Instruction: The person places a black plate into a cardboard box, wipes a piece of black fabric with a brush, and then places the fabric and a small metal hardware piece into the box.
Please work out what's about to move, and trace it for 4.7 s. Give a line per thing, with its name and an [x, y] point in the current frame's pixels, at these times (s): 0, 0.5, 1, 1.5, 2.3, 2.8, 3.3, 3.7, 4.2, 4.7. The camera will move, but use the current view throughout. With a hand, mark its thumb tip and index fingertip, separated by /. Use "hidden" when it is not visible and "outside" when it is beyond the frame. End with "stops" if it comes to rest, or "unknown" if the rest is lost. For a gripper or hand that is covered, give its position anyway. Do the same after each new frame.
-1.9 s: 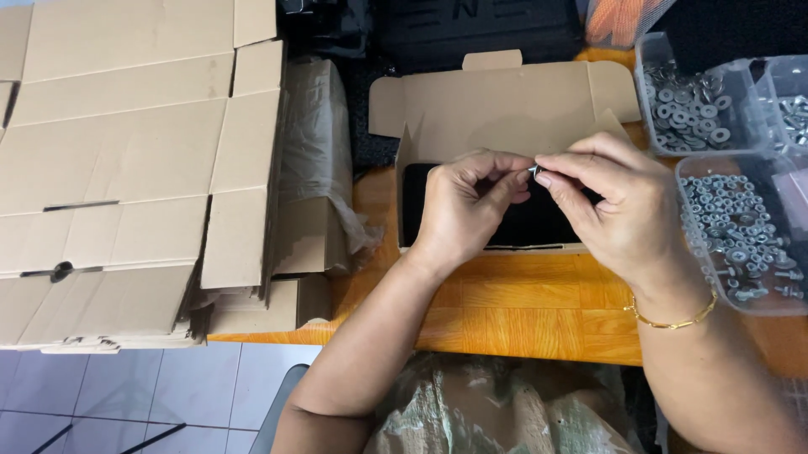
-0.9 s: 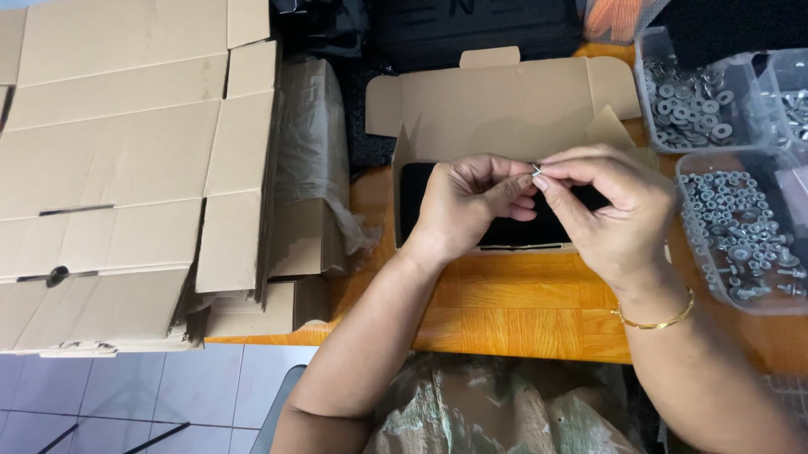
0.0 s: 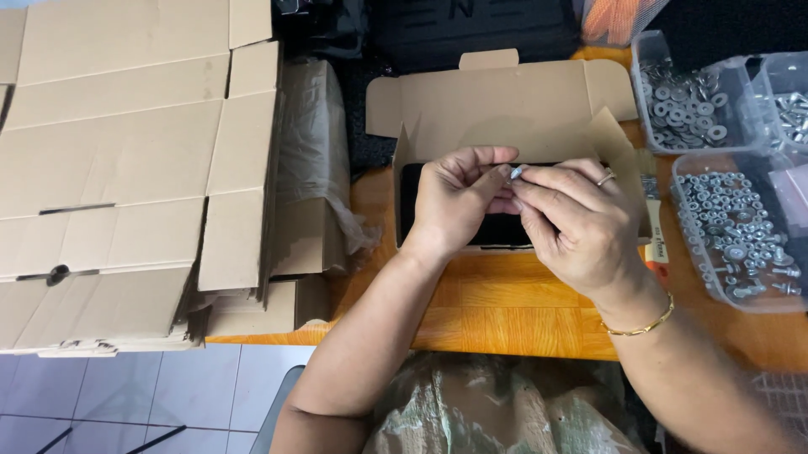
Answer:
small silver bolt: [515, 173] [512, 175] [517, 176] [519, 178] [512, 172] [500, 166] [503, 168] [505, 170] [514, 167] [517, 168]
flat metal washer: [519, 172] [513, 175] [518, 176] [520, 178] [514, 172] [501, 166] [502, 168] [504, 170] [510, 167] [512, 168]
small silver nut: hidden hidden hidden hidden [685, 134] [515, 150] [509, 167] [507, 169] [521, 164] [522, 167]
left hand: [509, 169]/[515, 154] [505, 164]/[520, 161] [510, 167]/[520, 155] [512, 168]/[521, 161] [509, 166]/[517, 163] [496, 160]/[501, 161] [496, 158]/[501, 162] [499, 161]/[505, 163] [507, 163]/[510, 160] [511, 169]/[510, 163]
right hand: [518, 189]/[511, 189] [635, 164]/[635, 158] [701, 210]/[699, 190] [703, 207]/[700, 200] [688, 135]/[683, 125] [510, 165]/[509, 143] [508, 165]/[506, 157] [507, 167]/[505, 160] [519, 164]/[520, 154] [522, 169]/[526, 163]

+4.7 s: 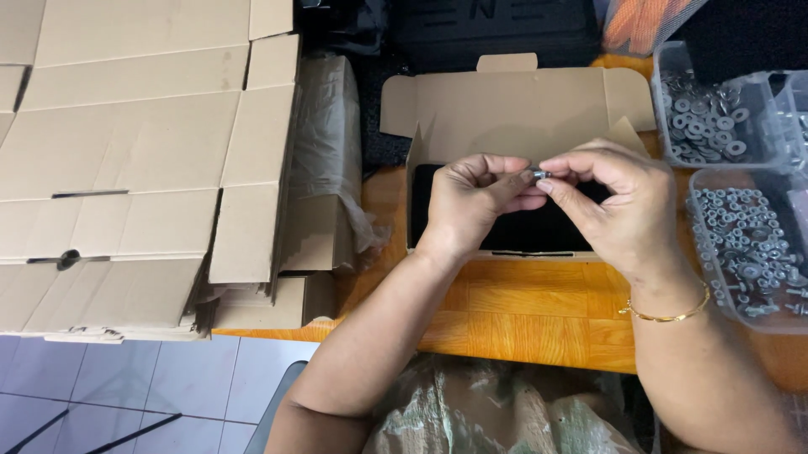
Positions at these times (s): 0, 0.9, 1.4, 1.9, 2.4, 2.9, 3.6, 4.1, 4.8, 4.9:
right hand: [541, 176]/[546, 170] [545, 174]/[547, 173] [546, 183]/[546, 178] [540, 185]/[554, 189] [537, 188]/[540, 176] [543, 183]/[545, 186] [535, 189]/[547, 165] [544, 177]/[541, 174] [538, 191]/[547, 179] [542, 190]/[553, 191]

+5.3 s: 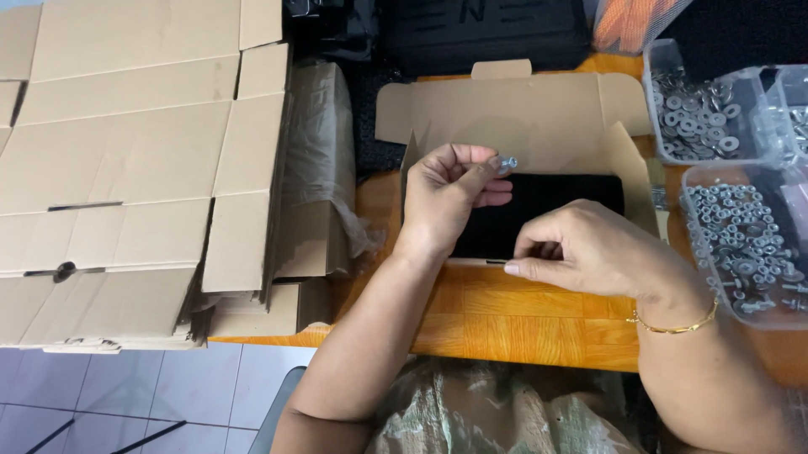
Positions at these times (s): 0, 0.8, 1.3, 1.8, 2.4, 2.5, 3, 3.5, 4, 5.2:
small silver bolt: [505, 163] [517, 179] [518, 182] [534, 170] [530, 172] [530, 174] [528, 178] [526, 182] stops
flat metal washer: [501, 164] [513, 179] [516, 182] [530, 170] [526, 171] [526, 173] [524, 177] stops
small silver nut: [513, 163] [524, 179] [525, 182] [542, 171] [537, 171] [536, 174] [533, 178] [530, 182] stops
left hand: [499, 161]/[496, 157] [513, 174]/[515, 174] [514, 173]/[515, 169] [530, 164]/[535, 160] [524, 166]/[522, 169] [524, 165]/[522, 169] [526, 169]/[523, 173] [524, 171]/[521, 175] [519, 173]/[517, 179] [521, 173]/[516, 179]
right hand: [507, 271]/[521, 272] [528, 184]/[520, 167] [524, 182]/[522, 171] [538, 173]/[540, 164] [530, 174]/[540, 162] [526, 178]/[538, 152] [529, 179]/[531, 167] [528, 181]/[534, 172] [525, 183]/[538, 176] [523, 189]/[535, 177]

